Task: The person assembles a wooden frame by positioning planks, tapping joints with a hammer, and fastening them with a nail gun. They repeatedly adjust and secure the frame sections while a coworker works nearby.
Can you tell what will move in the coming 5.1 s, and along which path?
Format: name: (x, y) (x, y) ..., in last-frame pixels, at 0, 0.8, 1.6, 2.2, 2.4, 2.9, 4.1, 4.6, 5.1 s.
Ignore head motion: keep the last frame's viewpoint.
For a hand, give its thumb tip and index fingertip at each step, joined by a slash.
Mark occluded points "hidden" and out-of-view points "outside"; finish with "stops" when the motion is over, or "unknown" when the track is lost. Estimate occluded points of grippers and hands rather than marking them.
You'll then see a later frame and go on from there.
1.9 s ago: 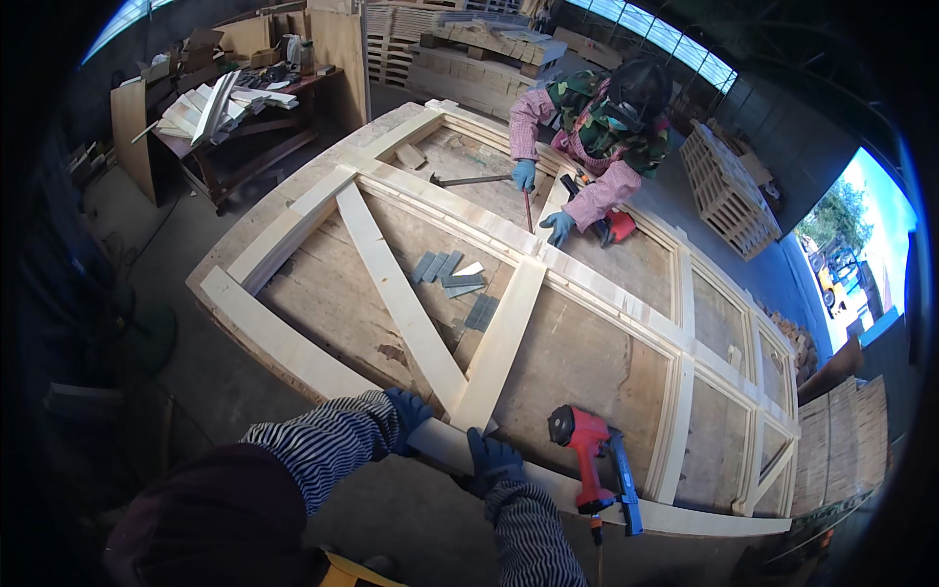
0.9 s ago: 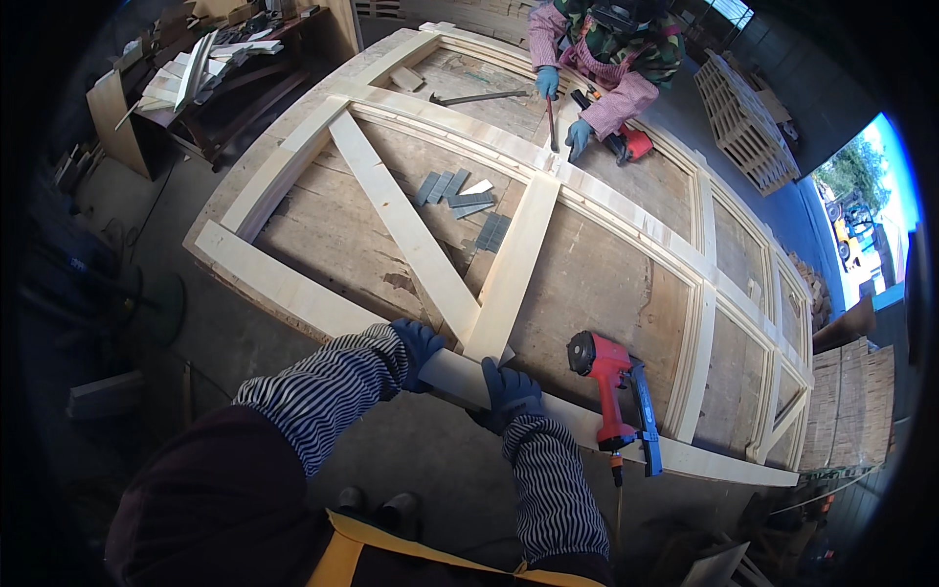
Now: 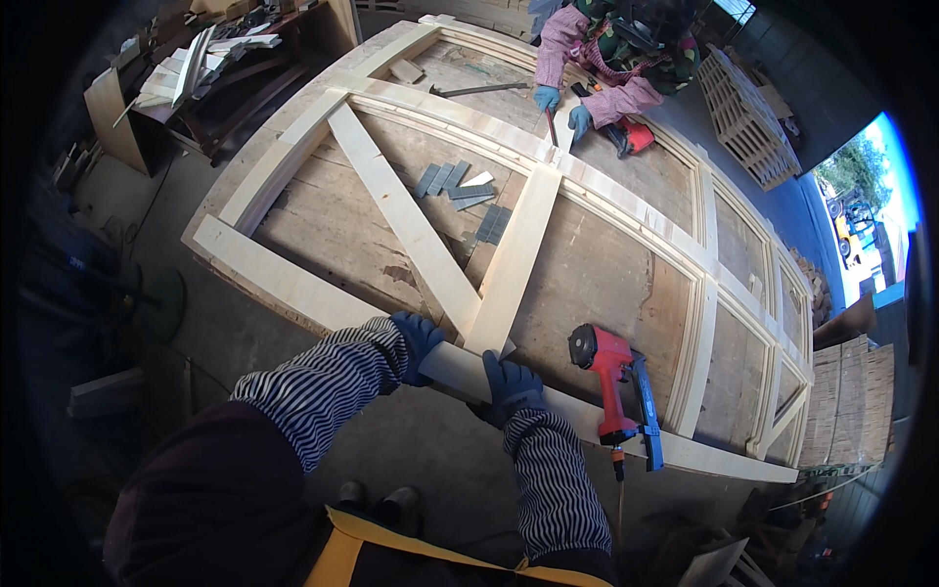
right hand: (473, 406)/(489, 354) (473, 406)/(490, 354) (475, 404)/(490, 354) (477, 405)/(493, 353) (476, 404)/(490, 355) (472, 407)/(487, 355) (580, 140)/(558, 126) (551, 147)/(533, 137) (555, 144)/(535, 139)

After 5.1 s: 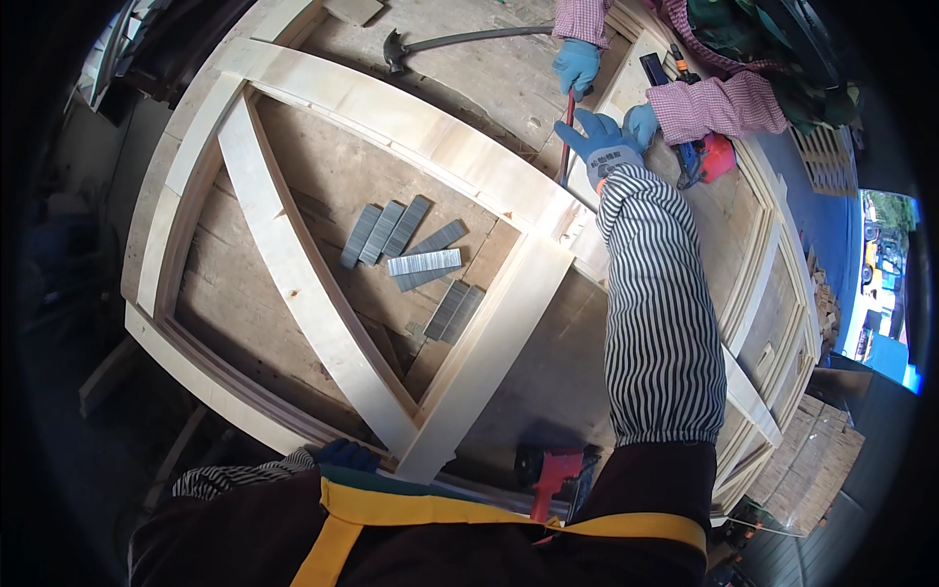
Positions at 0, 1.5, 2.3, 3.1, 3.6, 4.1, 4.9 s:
red metal pry bar: (568, 125) (568, 125) (611, 87) (524, 335) (526, 319) (550, 343) (537, 333)
left hand: (372, 473)/(375, 459) (373, 475)/(372, 464) (378, 451)/(377, 438) (463, 376)/(451, 348) (511, 370)/(505, 364) (518, 321)/(514, 277) (515, 321)/(509, 274)
right hand: (589, 154)/(559, 131) (586, 138)/(576, 120) (584, 117)/(590, 93) (497, 346)/(477, 336) (492, 386)/(511, 365) (515, 405)/(534, 379) (508, 405)/(524, 381)

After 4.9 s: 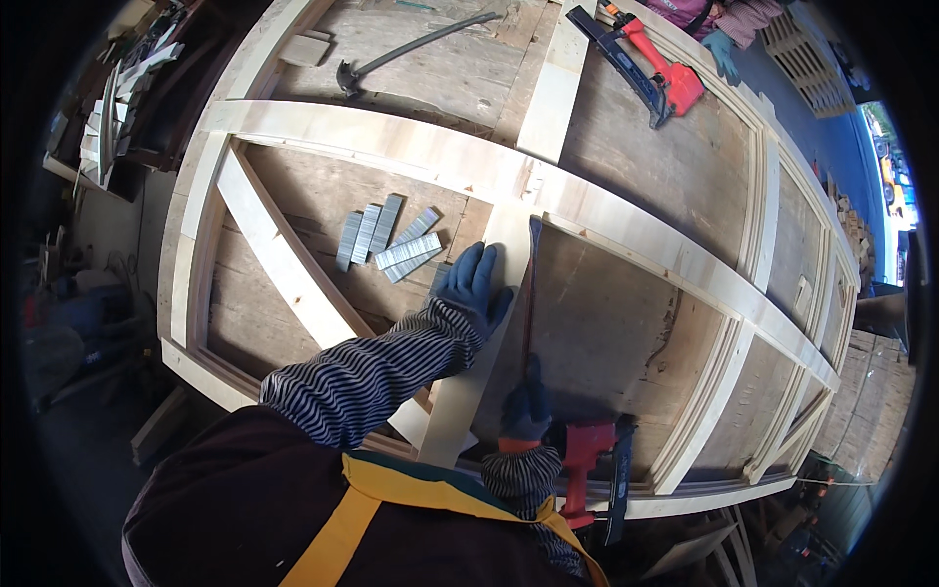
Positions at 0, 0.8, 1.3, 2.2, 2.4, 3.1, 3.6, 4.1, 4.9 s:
red metal pry bar: (530, 301) (538, 293) (534, 286) (539, 289) (552, 291) (535, 287) (549, 287) (544, 308) (537, 282)
left hand: (506, 294)/(488, 247) (504, 294)/(486, 246) (504, 297)/(488, 251) (497, 223)/(481, 215) (506, 225)/(489, 214) (501, 222)/(484, 211) (503, 219)/(485, 208) (496, 212)/(487, 210) (495, 258)/(476, 241)
right hand: (520, 381)/(533, 355) (542, 365)/(547, 343) (525, 354)/(540, 331) (535, 357)/(539, 328) (550, 360)/(553, 329) (521, 356)/(535, 329) (542, 359)/(550, 325) (533, 398)/(542, 366) (535, 356)/(543, 327)

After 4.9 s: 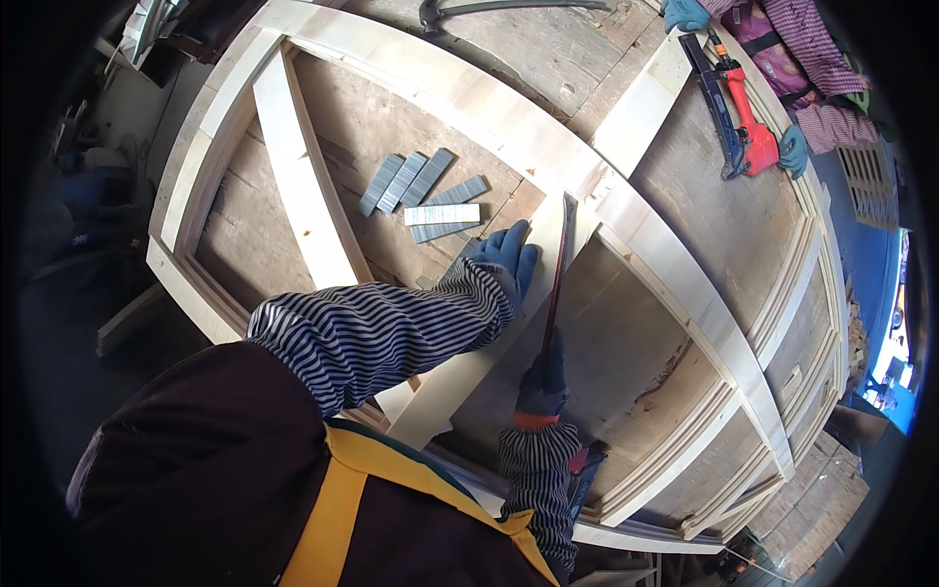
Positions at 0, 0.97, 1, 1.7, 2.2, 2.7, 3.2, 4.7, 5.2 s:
red metal pry bar: (558, 283) (573, 282) (576, 283) (539, 307) (550, 282) (554, 295) (557, 291) (564, 291) (577, 299)
right hand: (533, 357)/(550, 330) (576, 351)/(579, 324) (582, 350)/(581, 325) (515, 383)/(537, 358) (530, 351)/(549, 330) (514, 364)/(536, 341) (520, 354)/(546, 326) (536, 355)/(556, 326) (550, 365)/(571, 332)

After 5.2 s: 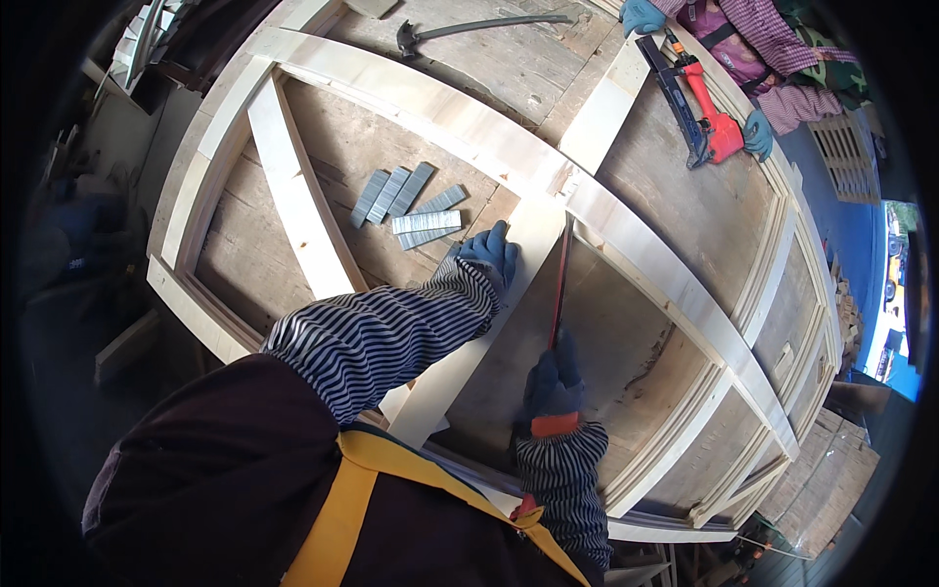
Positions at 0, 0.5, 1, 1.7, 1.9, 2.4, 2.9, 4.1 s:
red metal pry bar: (560, 293) (513, 284) (495, 250) (493, 244) (489, 240) (487, 239) (493, 238) (500, 242)
left hand: (512, 250)/(495, 226) (486, 268)/(479, 252) (465, 284)/(474, 286) (464, 271)/(465, 272) (460, 270)/(455, 269) (459, 267)/(454, 263) (469, 261)/(461, 269) (481, 268)/(469, 270)
right hand: (540, 356)/(557, 325) (473, 356)/(493, 330) (433, 299)/(460, 283) (504, 286)/(550, 275) (506, 287)/(549, 274) (506, 285)/(549, 272) (502, 280)/(548, 269) (542, 231)/(559, 245)

